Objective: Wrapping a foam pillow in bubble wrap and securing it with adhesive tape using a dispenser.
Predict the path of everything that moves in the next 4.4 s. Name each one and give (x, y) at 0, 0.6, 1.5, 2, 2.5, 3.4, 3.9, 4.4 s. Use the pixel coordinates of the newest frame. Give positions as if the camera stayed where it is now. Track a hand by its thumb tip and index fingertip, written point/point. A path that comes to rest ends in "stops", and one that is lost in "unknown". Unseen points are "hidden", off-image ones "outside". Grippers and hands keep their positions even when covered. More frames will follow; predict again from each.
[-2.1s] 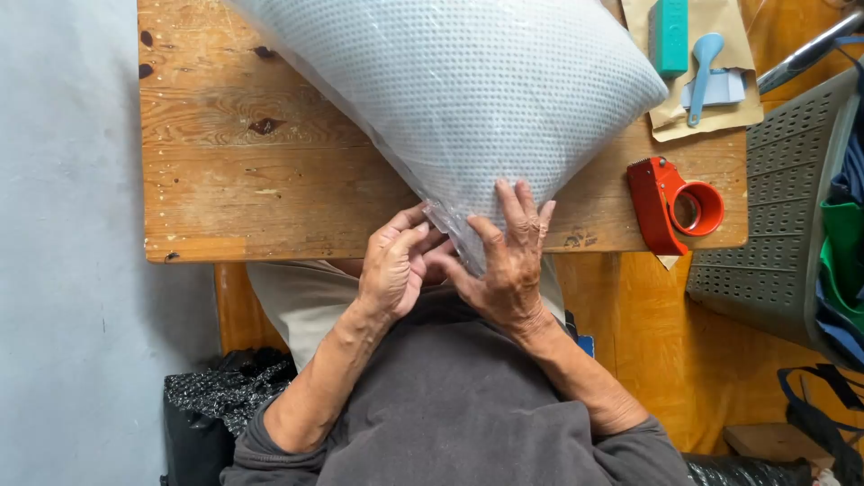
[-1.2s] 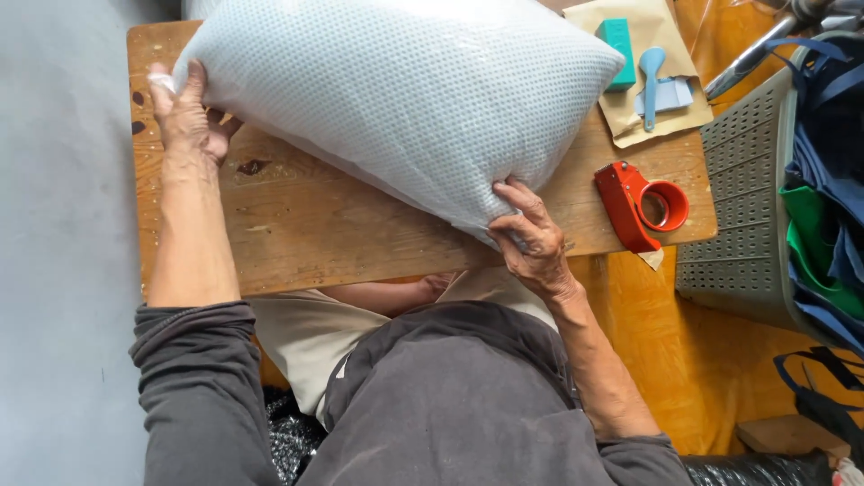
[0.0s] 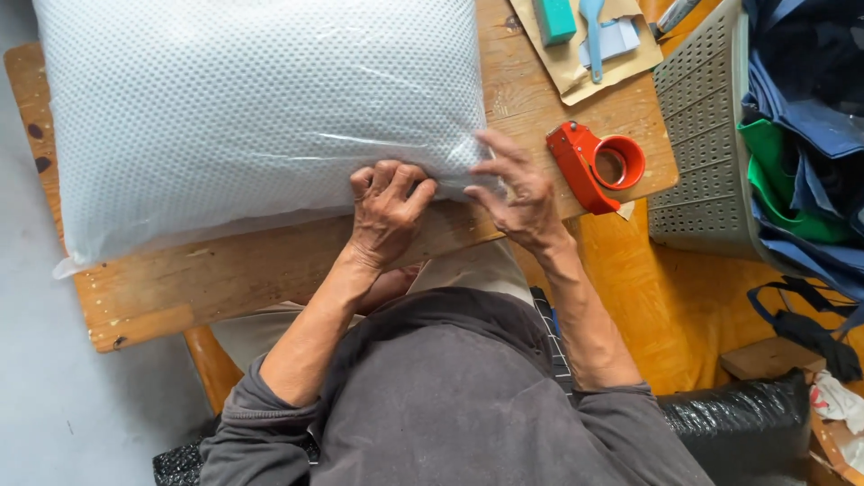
white pillow in clear plastic wrap: (263, 94) (269, 118) stops
red tape dispenser: (591, 165) (566, 231) (430, 298) (424, 299) (417, 299) (412, 302) (415, 301) (426, 303)
strip of clear tape: hidden hidden hidden hidden hidden (377, 270) (373, 273) (406, 280)
left hand: (427, 182)/(429, 195) (419, 184)/(429, 194) (372, 272)/(386, 248) (384, 263)/(392, 255) (380, 261)/(381, 252) (361, 261)/(361, 250) (356, 263)/(357, 251) (431, 326)/(410, 282)
right hand: (460, 186)/(471, 174) (552, 242)/(574, 237) (432, 315)/(436, 298) (429, 315)/(435, 304) (421, 334)/(438, 309) (416, 335)/(434, 314) stops

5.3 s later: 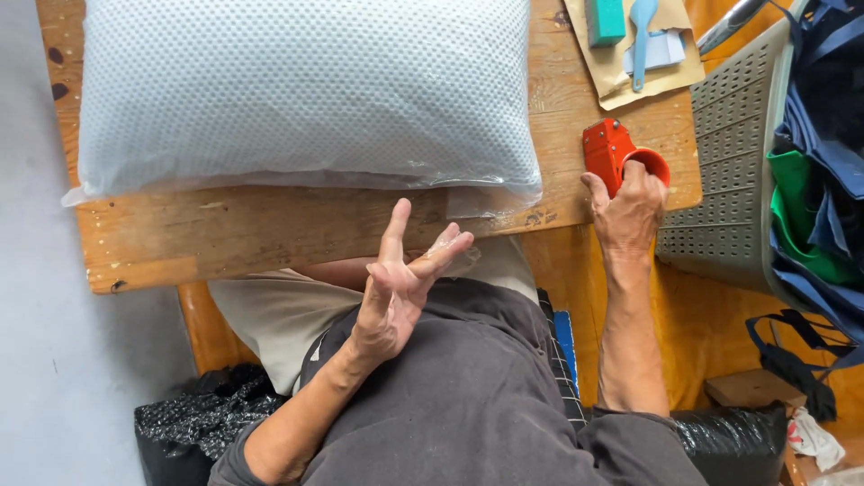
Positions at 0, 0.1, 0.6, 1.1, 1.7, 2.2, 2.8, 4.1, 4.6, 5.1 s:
white pillow in clear plastic wrap: (306, 70) (306, 70) (306, 70) (306, 70) (311, 72) (304, 66) (297, 41) stops
strip of clear tape: (459, 257) (455, 255) (467, 273) (534, 275) (530, 247) (496, 225) (483, 151) (473, 139) stops
left hand: (369, 267)/(402, 200) (364, 276)/(405, 201) (424, 343)/(432, 217) (474, 286)/(420, 222) (463, 206)/(460, 207) (460, 177)/(457, 188) (465, 139)/(458, 119) (463, 147)/(460, 117) (467, 148)/(465, 139) (456, 141)/(459, 146)
right hand: (581, 176)/(622, 171) (581, 177)/(637, 157) (478, 262)/(474, 269) (546, 279)/(550, 279) (530, 253)/(552, 244) (496, 222)/(507, 213) (487, 149)/(494, 138) (475, 144)/(476, 94) (469, 153)/(495, 121) (475, 138)/(493, 138)

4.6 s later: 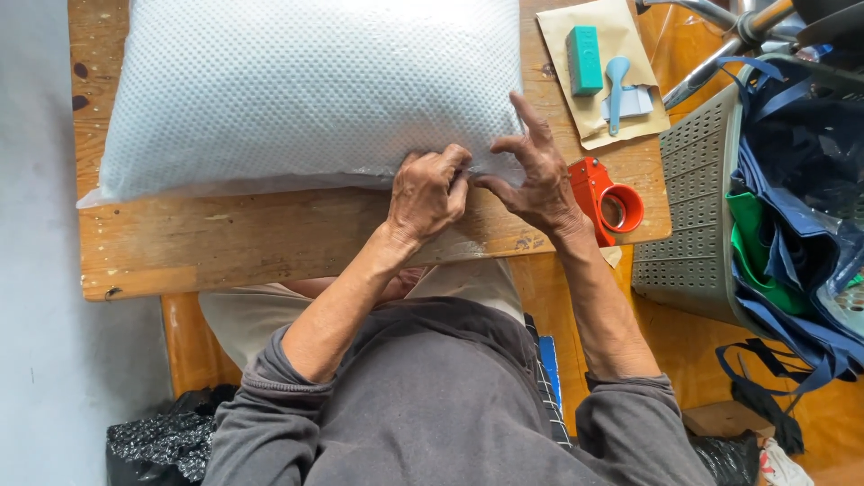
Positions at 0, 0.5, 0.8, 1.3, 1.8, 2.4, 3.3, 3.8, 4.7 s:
strip of clear tape: (474, 174) (474, 169) (470, 162) (466, 155) hidden hidden hidden hidden hidden
left hand: (466, 175)/(465, 167) (458, 167)/(461, 172) (464, 157)/(455, 164) (458, 155)/(450, 160) (457, 151)/(425, 111) (456, 158)/(422, 113) (455, 161)/(423, 117) (461, 174)/(420, 121) (458, 176)/(423, 130)
right hand: (469, 178)/(493, 151) (475, 166)/(491, 167) (473, 159)/(488, 159) (468, 151)/(496, 142) (460, 160)/(502, 115) (491, 151)/(505, 124) (461, 177)/(506, 124) (470, 178)/(507, 129) (477, 177)/(505, 137)

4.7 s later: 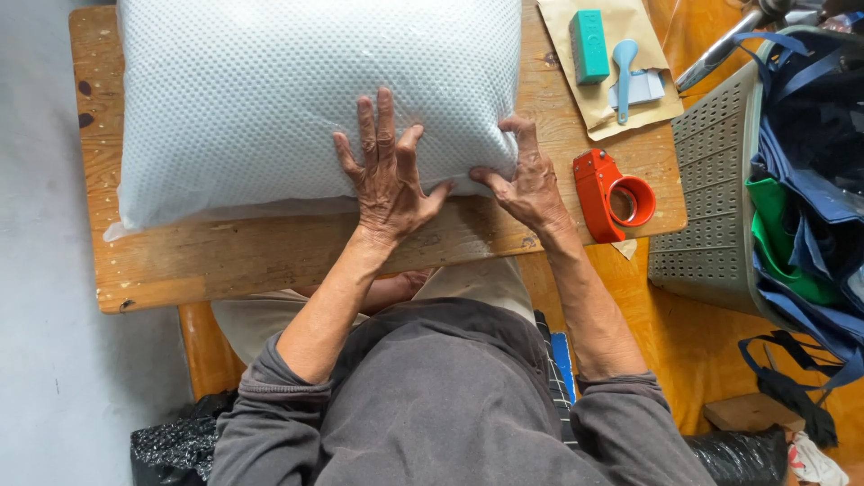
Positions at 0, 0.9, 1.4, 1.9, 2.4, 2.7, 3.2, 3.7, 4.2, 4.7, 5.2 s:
white pillow in clear plastic wrap: (320, 88) (323, 80) (328, 96) (338, 108) (331, 77) (307, 87) (346, 132) (332, 99) (271, 129) (267, 128) (267, 119)
left hand: (457, 174)/(418, 129) (183, 96)/(110, 79) (308, 188)/(222, 155) (353, 215)/(304, 202) (59, 191)/(53, 208) (307, 217)/(301, 223) (330, 222)/(274, 212) (344, 200)/(373, 192) (336, 239)/(299, 205) (382, 224)/(327, 206) (391, 219)/(325, 209)
right hand: (476, 175)/(504, 131) (462, 161)/(511, 104) (434, 149)/(451, 122) (372, 201)/(389, 191) (495, 152)/(507, 145) (494, 133)/(503, 106) (549, 151)/(542, 154) (433, 185)/(513, 140) (406, 252)/(436, 194) (429, 257)/(465, 228) (437, 254)/(443, 245)

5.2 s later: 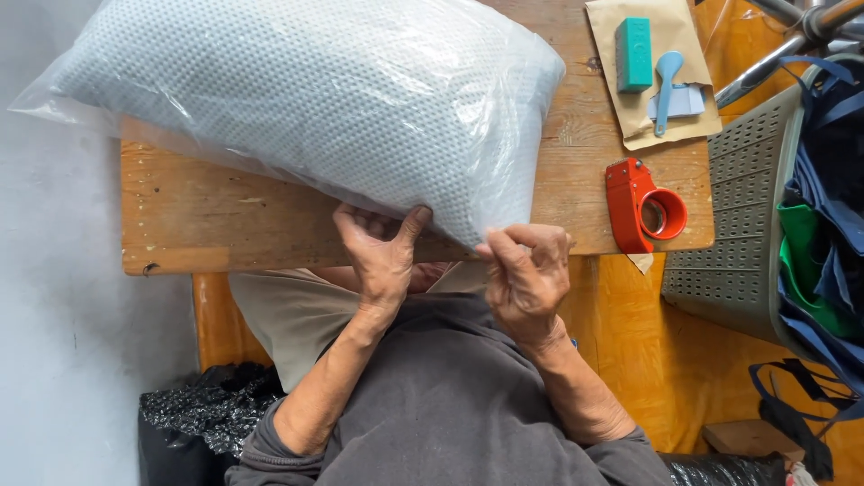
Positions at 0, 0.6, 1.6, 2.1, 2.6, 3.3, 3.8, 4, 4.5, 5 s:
white pillow in clear plastic wrap: (324, 94) (336, 98) (349, 100) stops
red tape dispenser: (640, 207) (640, 207) (640, 207) (640, 207) (640, 207) (611, 241) (519, 281) (509, 283) (500, 289) (489, 286)
left hand: (431, 208)/(364, 191) (477, 225)/(404, 210) (504, 175)/(515, 167) (512, 196)/(532, 165) (524, 187)/(540, 159) (526, 231)/(529, 208) (482, 211)/(493, 213) (499, 226)/(490, 221) (493, 246)/(483, 231) (477, 239)/(463, 227)
right hand: (480, 246)/(486, 237) (485, 277)/(485, 249) (532, 168)/(573, 126) (535, 194)/(574, 138) (524, 177)/(568, 136) (593, 252)/(611, 253) (511, 289)/(511, 282) (501, 296)/(500, 288) (494, 306)/(496, 291) (480, 318)/(497, 297)

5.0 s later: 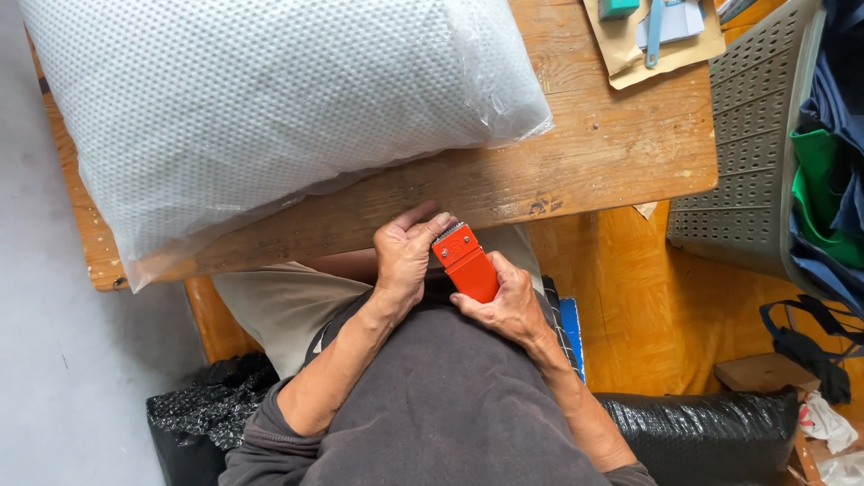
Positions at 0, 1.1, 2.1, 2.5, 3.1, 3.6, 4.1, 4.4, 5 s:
red tape dispenser: (466, 263) (464, 272) (467, 264) (490, 271) (492, 237) (662, 142) (672, 156) stops
strip of clear tape: hidden (437, 233) (452, 225) (461, 219) (477, 207) (495, 194) (503, 205) (491, 224) (508, 237)
left hand: (447, 215)/(434, 202) (435, 209)/(416, 191) (450, 219)/(429, 188) (498, 246)/(505, 235) (572, 377)/(610, 368) (437, 205)/(470, 155) (398, 219)/(466, 164) (447, 290)/(464, 167) (470, 179)/(438, 134)
right hand: (459, 298)/(475, 273) (457, 307)/(473, 287) (454, 298)/(470, 285) (463, 295)/(475, 284) (466, 264)/(496, 270) (612, 165)/(664, 160) (513, 214)/(502, 202) (497, 224)/(491, 225) (516, 238)/(519, 238)

